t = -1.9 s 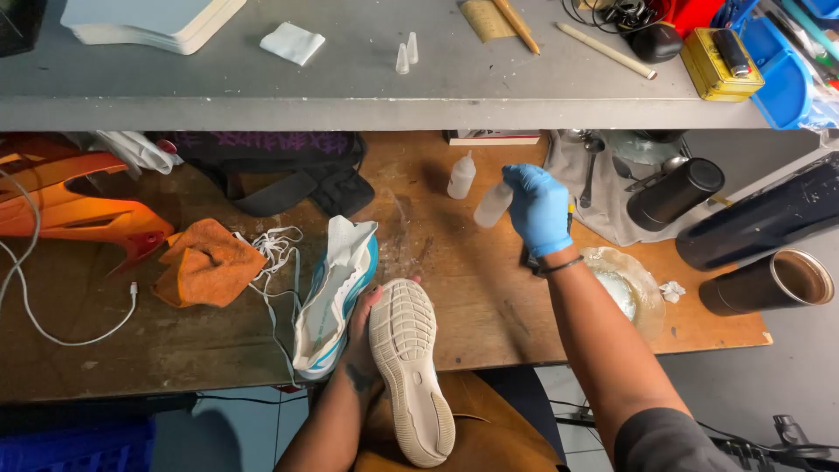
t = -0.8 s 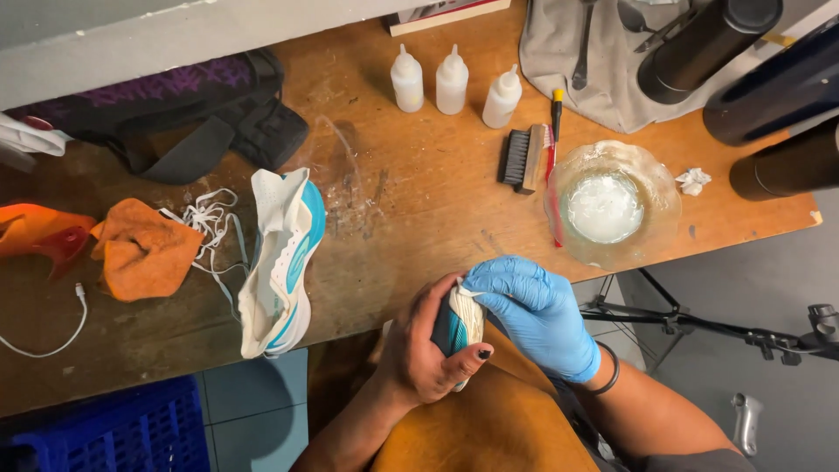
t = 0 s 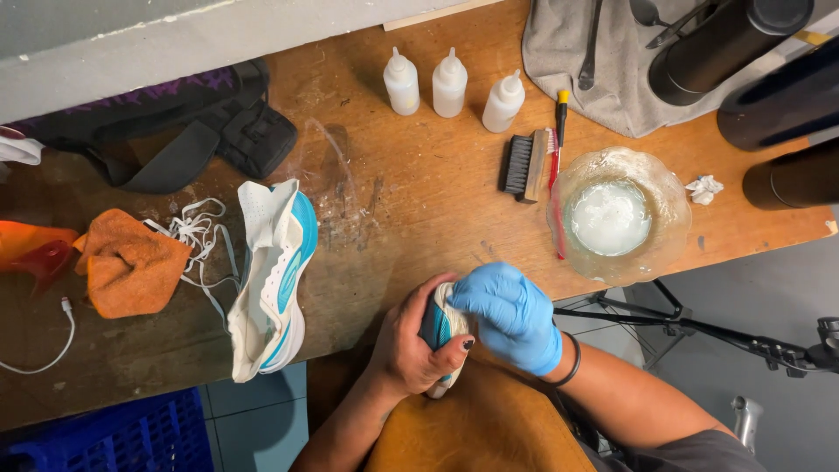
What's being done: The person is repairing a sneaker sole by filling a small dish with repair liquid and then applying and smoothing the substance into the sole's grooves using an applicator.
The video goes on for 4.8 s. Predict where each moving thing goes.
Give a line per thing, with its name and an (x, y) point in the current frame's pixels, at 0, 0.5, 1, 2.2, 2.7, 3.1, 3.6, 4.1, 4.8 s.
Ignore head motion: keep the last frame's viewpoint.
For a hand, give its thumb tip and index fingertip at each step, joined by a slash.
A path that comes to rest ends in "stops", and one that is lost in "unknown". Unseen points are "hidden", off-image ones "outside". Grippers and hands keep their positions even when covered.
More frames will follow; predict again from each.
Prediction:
white and teal sneaker: (446, 333) (447, 328) (453, 336) (452, 343) (463, 384) (468, 388) (471, 399) (469, 411) (457, 411)
small white cotton pad: (450, 300) (451, 279) (457, 296) (468, 280) (459, 356) (463, 347) (467, 361) (480, 366) (462, 393)
left hand: (468, 338)/(450, 276) (467, 336)/(446, 275) (477, 358)/(444, 282) (466, 365)/(446, 293) (484, 387)/(464, 322) (486, 401)/(465, 335) (484, 408)/(472, 339) (484, 421)/(446, 345) (486, 420)/(447, 339)
right hand: (476, 296)/(453, 300) (473, 271)/(453, 279) (467, 299)/(457, 294) (472, 270)/(469, 282) (484, 365)/(460, 360) (516, 332)/(465, 340) (501, 345)/(470, 358) (514, 352)/(479, 360) (488, 407)/(470, 396)

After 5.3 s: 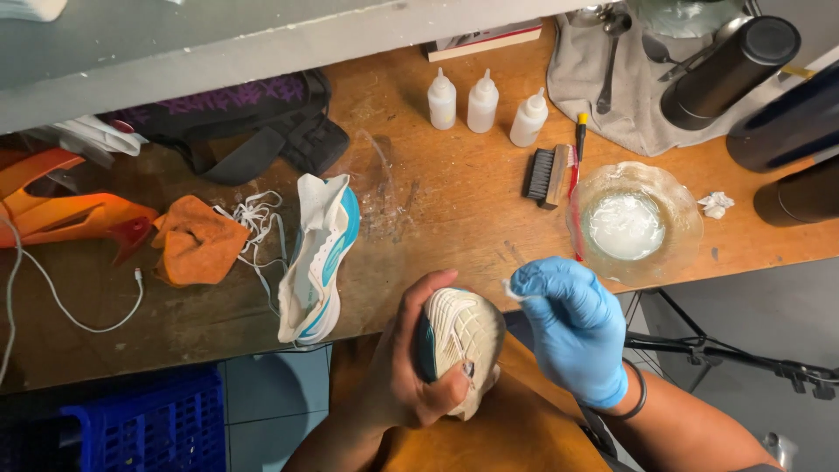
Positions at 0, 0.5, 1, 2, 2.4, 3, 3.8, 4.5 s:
white and teal sneaker: (461, 346) (465, 352) (464, 355) (463, 356) (459, 357) (457, 354) (466, 358) (452, 370)
small white cotton pad: (513, 290) (466, 300) hidden hidden hidden (474, 297) (470, 299) hidden
left hand: (464, 372)/(450, 276) (471, 366)/(467, 280) (467, 362)/(461, 279) (419, 319)/(453, 264) (415, 318)/(450, 264) (407, 327)/(438, 271) (416, 322)/(461, 272) (404, 275)/(464, 251)
right hand: (523, 293)/(522, 289) (485, 313)/(473, 299) (480, 324)/(465, 308) (481, 327)/(463, 315) (479, 349)/(454, 337) (502, 289)/(479, 293) (483, 303)/(478, 299) (493, 319)/(481, 304)

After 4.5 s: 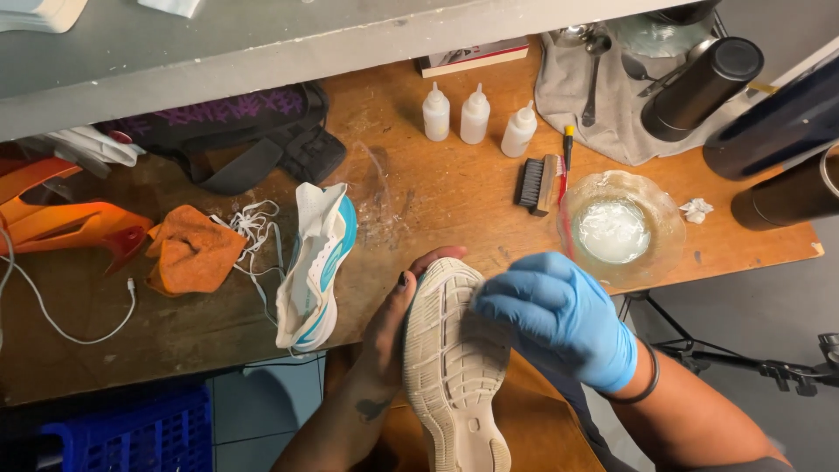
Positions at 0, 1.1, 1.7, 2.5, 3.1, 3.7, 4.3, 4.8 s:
white and teal sneaker: (455, 367) (427, 359) (457, 369) (455, 371) (449, 367) (444, 365) (447, 369) (437, 367)
small white cotton pad: hidden (507, 280) hidden hidden hidden (476, 262) (470, 281) (465, 297)
left hand: (407, 274)/(463, 252) (409, 259)/(469, 247) (413, 298)/(444, 258) (416, 286)/(448, 253) (403, 272)/(433, 240) (388, 277)/(421, 244) (392, 292)/(428, 257) (377, 295)/(416, 263)
right hand: (494, 316)/(482, 302) (507, 287)/(505, 266) (480, 318)/(453, 311) (462, 325)/(442, 319) (456, 331)/(439, 317) (485, 256)/(475, 262) (458, 318)/(445, 302) (491, 284)/(470, 294)

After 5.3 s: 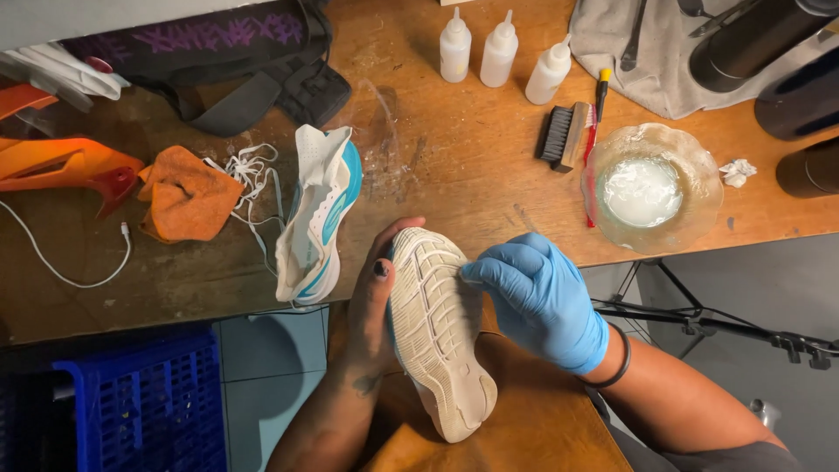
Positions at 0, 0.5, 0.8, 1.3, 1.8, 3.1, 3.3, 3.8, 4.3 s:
white and teal sneaker: (439, 330) (441, 339) (436, 341) (432, 340) (438, 343) (456, 332) (455, 330) (457, 335) (446, 325)
small white cotton pad: (464, 275) (454, 279) (463, 277) (448, 281) (419, 306) hidden hidden hidden (468, 282)
left hand: (379, 263)/(420, 217) (383, 264)/(416, 217) (378, 269)/(414, 221) (378, 270)/(413, 226) (388, 262)/(426, 223) (418, 224)/(448, 203) (423, 225)/(451, 209) (426, 224)/(449, 213) (396, 229)/(421, 203)
right hand: (487, 269)/(469, 276) (483, 278)/(456, 275) (487, 273)/(464, 274) (476, 278)/(452, 275) (452, 318)/(424, 304) (452, 349)/(431, 335) (464, 297)/(449, 280) (464, 324)/(437, 310) (482, 289)/(474, 283)

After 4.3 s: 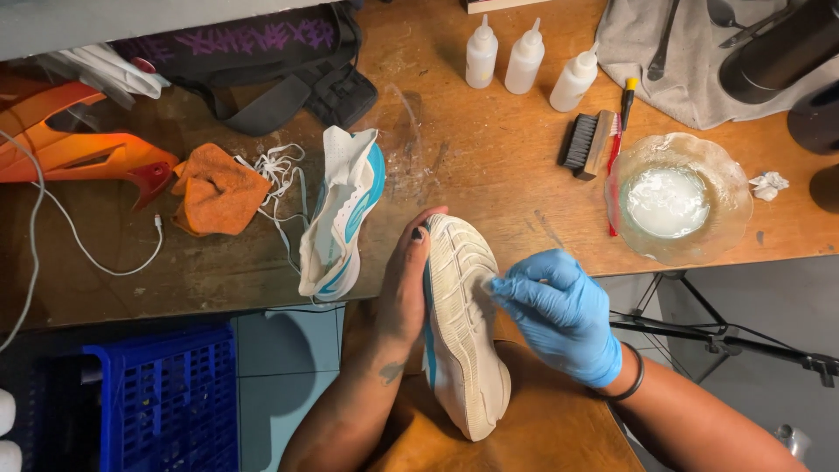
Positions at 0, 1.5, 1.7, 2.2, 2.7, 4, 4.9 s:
white and teal sneaker: (464, 325) (470, 335) (470, 335) (470, 334) (465, 338) (473, 343) (470, 349)
small white cotton pad: (488, 285) (454, 305) hidden hidden hidden hidden hidden
left hand: (420, 228)/(443, 205) (428, 235)/(448, 212) (430, 237)/(450, 216) (426, 237)/(453, 219) (418, 248)/(444, 221) (426, 259)/(455, 225) (420, 269)/(453, 233)
right hand: (501, 292)/(494, 285) (482, 311)/(459, 307) (491, 302)/(462, 299) (473, 335)/(458, 325) (507, 311)/(474, 312) (484, 321)/(471, 303) (492, 320)/(467, 307)

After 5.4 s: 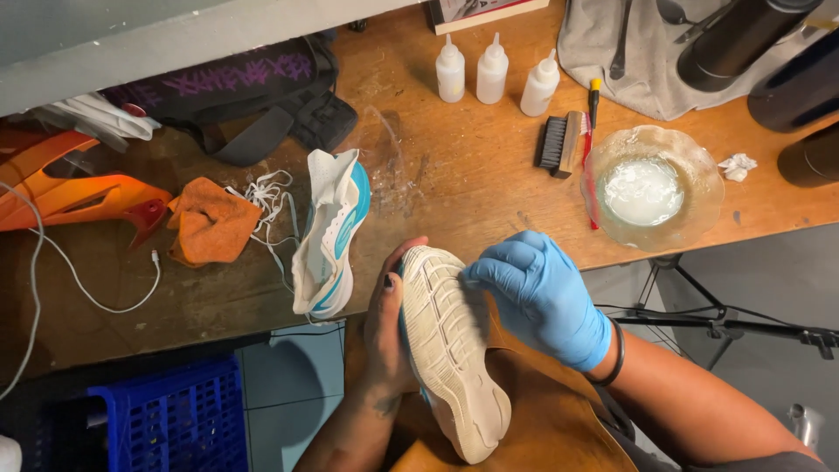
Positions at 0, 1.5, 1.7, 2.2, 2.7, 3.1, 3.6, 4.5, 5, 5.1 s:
white and teal sneaker: (451, 351) (451, 337) (448, 335) (450, 344) (443, 341) (448, 332) (456, 337) (457, 344) stops
small white cotton pad: hidden (448, 345) (476, 321) (452, 336) (473, 332) (500, 320) (485, 306) (477, 322) stops
left hand: (389, 277)/(427, 245) (393, 262)/(430, 231) (389, 264)/(425, 233) (393, 267)/(427, 238) (383, 269)/(419, 238) (374, 259)/(411, 227) (387, 263)/(428, 234) (390, 277)/(421, 249) stops
right hand: (480, 269)/(470, 273) (476, 345)/(448, 342) (500, 317)/(473, 319) (485, 338)/(454, 334) (490, 334)/(473, 329) (505, 315)/(503, 313) (496, 329)/(488, 301) (502, 308)/(483, 316) (477, 347)/(462, 337) (502, 309)/(476, 316)

